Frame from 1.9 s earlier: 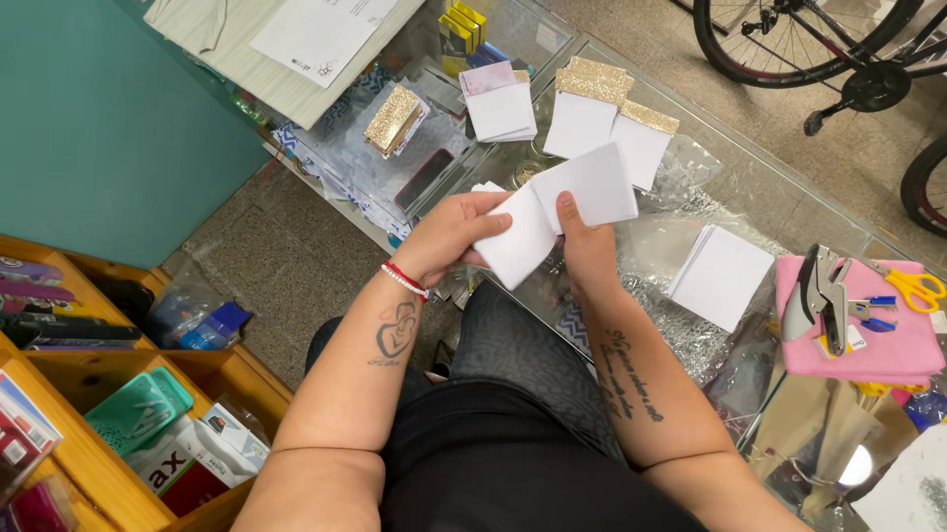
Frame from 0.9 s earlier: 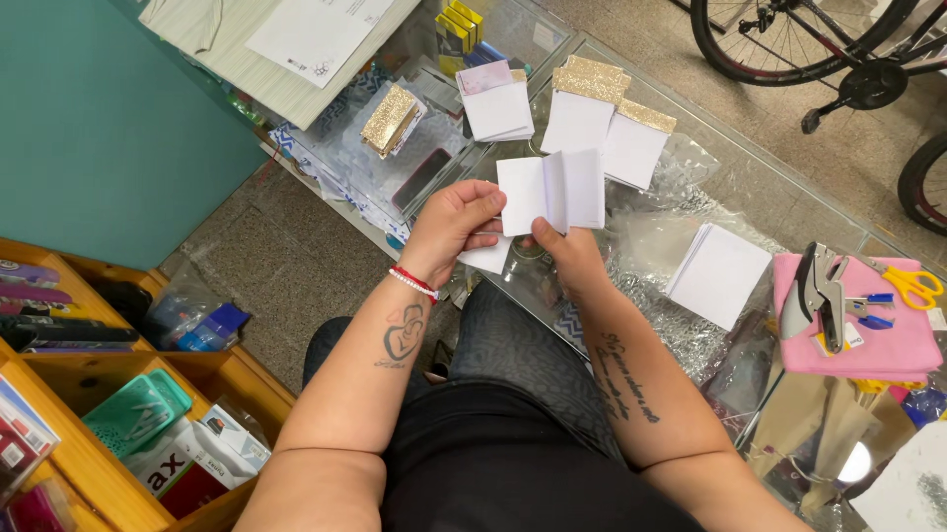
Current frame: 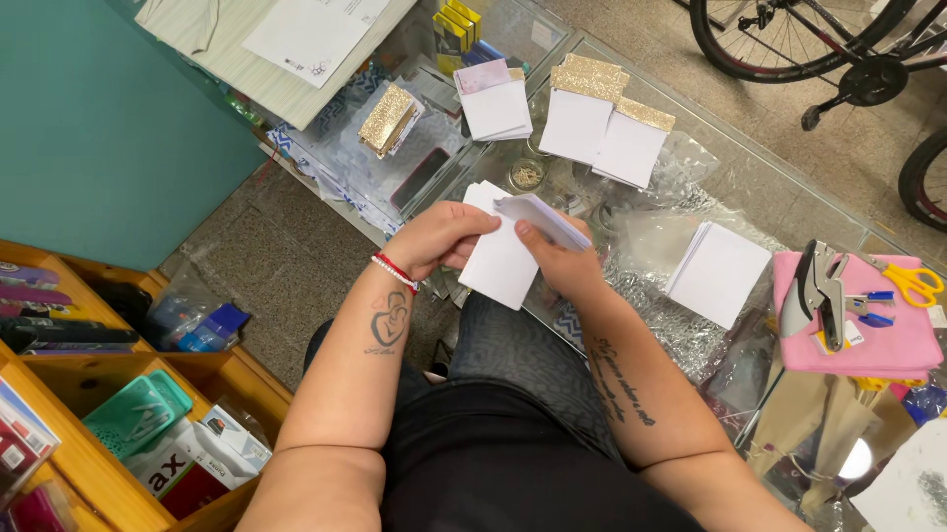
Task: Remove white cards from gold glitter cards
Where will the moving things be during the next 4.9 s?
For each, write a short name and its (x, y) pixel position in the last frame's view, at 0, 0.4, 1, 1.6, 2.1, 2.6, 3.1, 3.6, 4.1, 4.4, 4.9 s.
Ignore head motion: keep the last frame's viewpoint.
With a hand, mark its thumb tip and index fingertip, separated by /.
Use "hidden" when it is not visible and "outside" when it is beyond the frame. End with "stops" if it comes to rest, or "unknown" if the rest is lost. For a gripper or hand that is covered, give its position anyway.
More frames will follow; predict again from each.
gold glitter card booklet: (500, 266) (497, 277) (515, 217) (507, 199) (505, 209) (489, 274) (496, 270) (508, 271) (530, 285) (555, 226) (562, 227)
bunch of white cards: (545, 222) (538, 217) (589, 184) (563, 195) (575, 194) (525, 231) (547, 206) (535, 232) (523, 240) (494, 200) (494, 224)
left hand: (492, 226)/(495, 235) (505, 234)/(497, 244) (494, 196)/(503, 212) (488, 184)/(495, 199) (484, 201)/(484, 205) (500, 234)/(492, 242) (510, 231)/(510, 234) (483, 176)/(513, 227) (512, 212)/(515, 223) (471, 182)/(477, 189) (480, 202)/(471, 189)
right hand: (517, 226)/(523, 234) (514, 228)/(525, 247) (559, 189)/(564, 203) (497, 235)/(510, 206) (543, 205)/(550, 192) (507, 233)/(502, 220) (519, 216)/(523, 214) (522, 227)/(526, 195) (535, 218)/(547, 176) (578, 196)/(578, 173) (586, 198)/(591, 180)

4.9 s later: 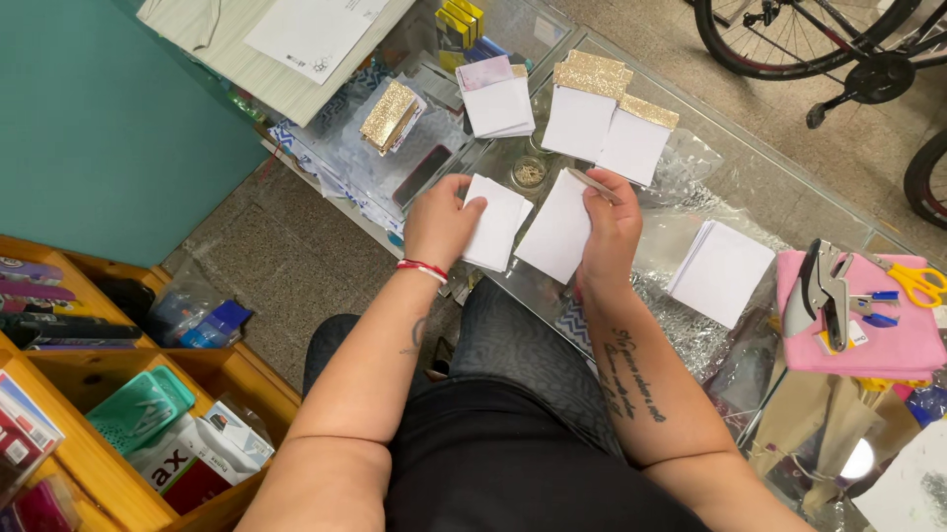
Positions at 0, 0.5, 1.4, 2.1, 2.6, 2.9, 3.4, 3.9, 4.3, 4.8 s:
gold glitter card booklet: (562, 225) (555, 222) (527, 224) (530, 234) (519, 228) (514, 226) (513, 229) (513, 227) (516, 220) (519, 208)
bunch of white cards: (494, 222) (491, 213) (482, 191) stops
left hand: (481, 200)/(472, 186) (538, 220)/(545, 210) (524, 206)/(538, 197) (526, 219)/(537, 204) (526, 213)/(532, 196) (522, 207)/(527, 199) (520, 205)/(523, 211) (516, 202)/(520, 209) (525, 203)/(526, 206) (526, 211)/(532, 211)
right hand: (587, 196)/(591, 178) (570, 194)/(579, 174) (545, 201)/(553, 168) (548, 197)/(547, 191) (536, 204)/(536, 196) (529, 207)/(537, 198) (525, 207)/(535, 199) (526, 206)/(535, 198) (534, 205)/(538, 204) (534, 208)/(540, 209)

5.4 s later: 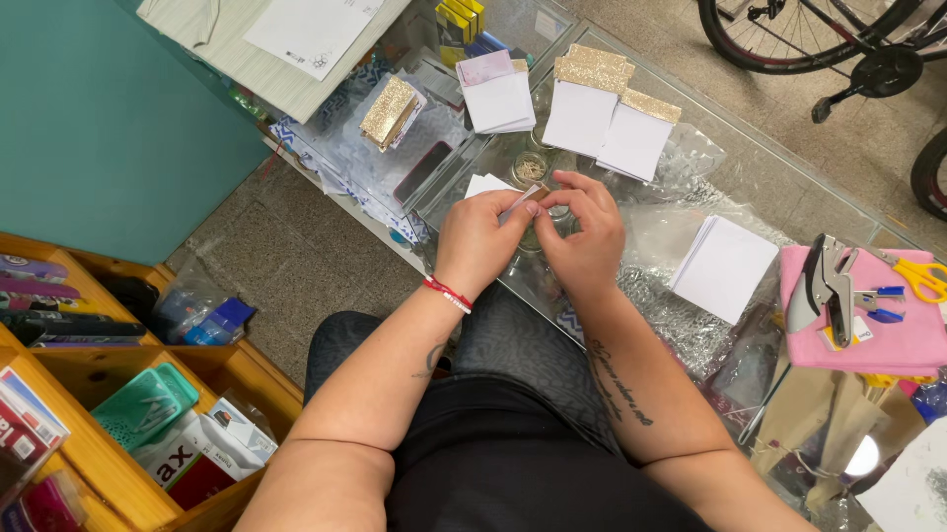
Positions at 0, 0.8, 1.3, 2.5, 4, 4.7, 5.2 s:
gold glitter card booklet: (522, 202) (524, 208) (520, 207) (497, 209) (379, 100) (396, 106) (392, 114)
left hand: (528, 204)/(534, 205) (532, 213)/(534, 220) (528, 216)/(525, 230) (485, 182)/(487, 181) (360, 102)/(361, 101) (391, 110)/(386, 148) (470, 132)/(469, 114)
right hand: (537, 205)/(543, 208) (537, 209)/(543, 213) (537, 213)/(546, 221) (517, 231)/(509, 221) (514, 243)/(511, 225) stops

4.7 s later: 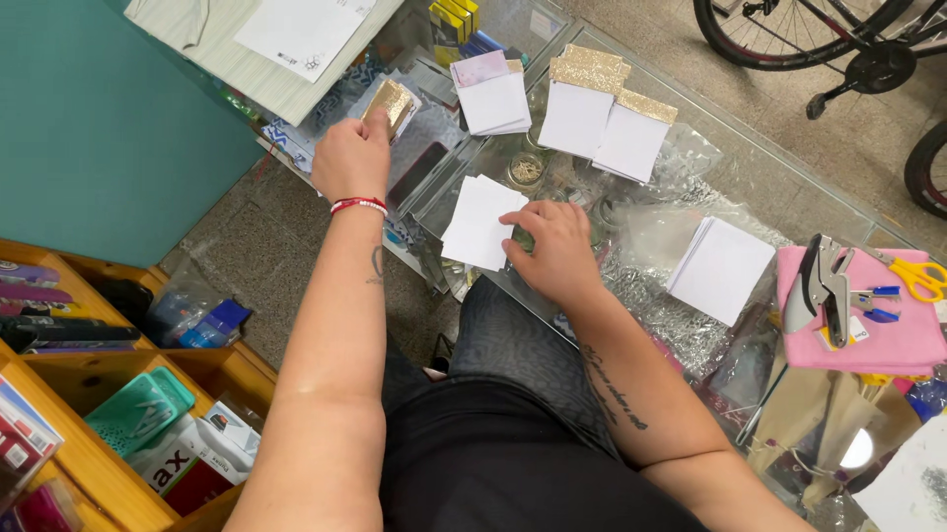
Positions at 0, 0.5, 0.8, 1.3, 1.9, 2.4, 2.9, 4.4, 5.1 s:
pink-topped white card booklet: (490, 93) (490, 93) (491, 85) (477, 68) (529, 180) (542, 186) (511, 233) (525, 233) (531, 225)
left hand: (382, 110)/(378, 148) (463, 132)/(462, 114) (477, 133)/(481, 123) (451, 107)/(456, 99) (497, 206)/(500, 198) (509, 218)/(512, 215) (515, 217)/(521, 194) (516, 228)/(522, 239) (516, 225)/(519, 239)
right hand: (508, 246)/(503, 224) (508, 241)/(505, 223) (506, 241)/(502, 225) (507, 240)/(503, 223) (534, 206)/(570, 157) (516, 229)/(528, 194) (516, 225)/(522, 174) (512, 209)/(531, 217) (517, 198)/(537, 200)

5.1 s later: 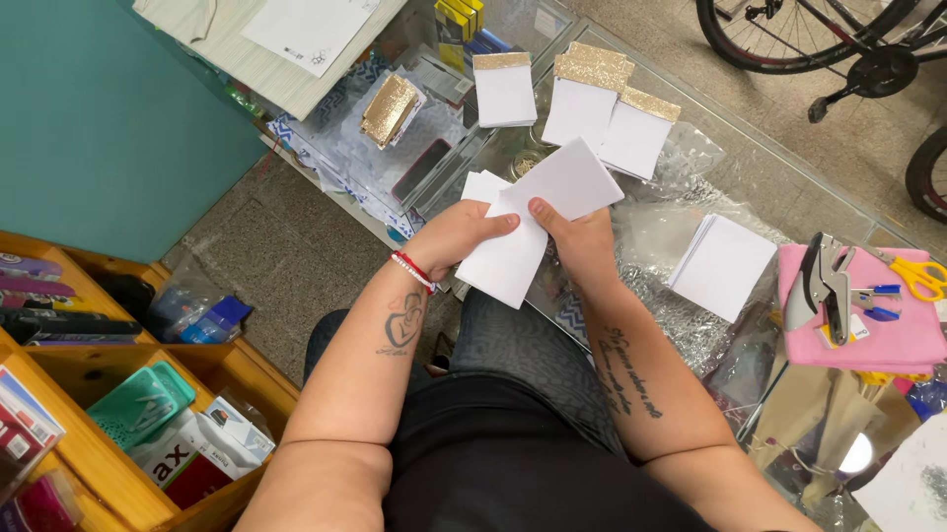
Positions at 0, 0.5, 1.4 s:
pink-topped white card booklet: (537, 219) (562, 178) (568, 188)
left hand: (521, 220)/(524, 234) (495, 193)/(506, 178) (513, 208)/(521, 197)
right hand: (523, 192)/(542, 195) (581, 178)/(578, 186) (560, 185)/(564, 175)

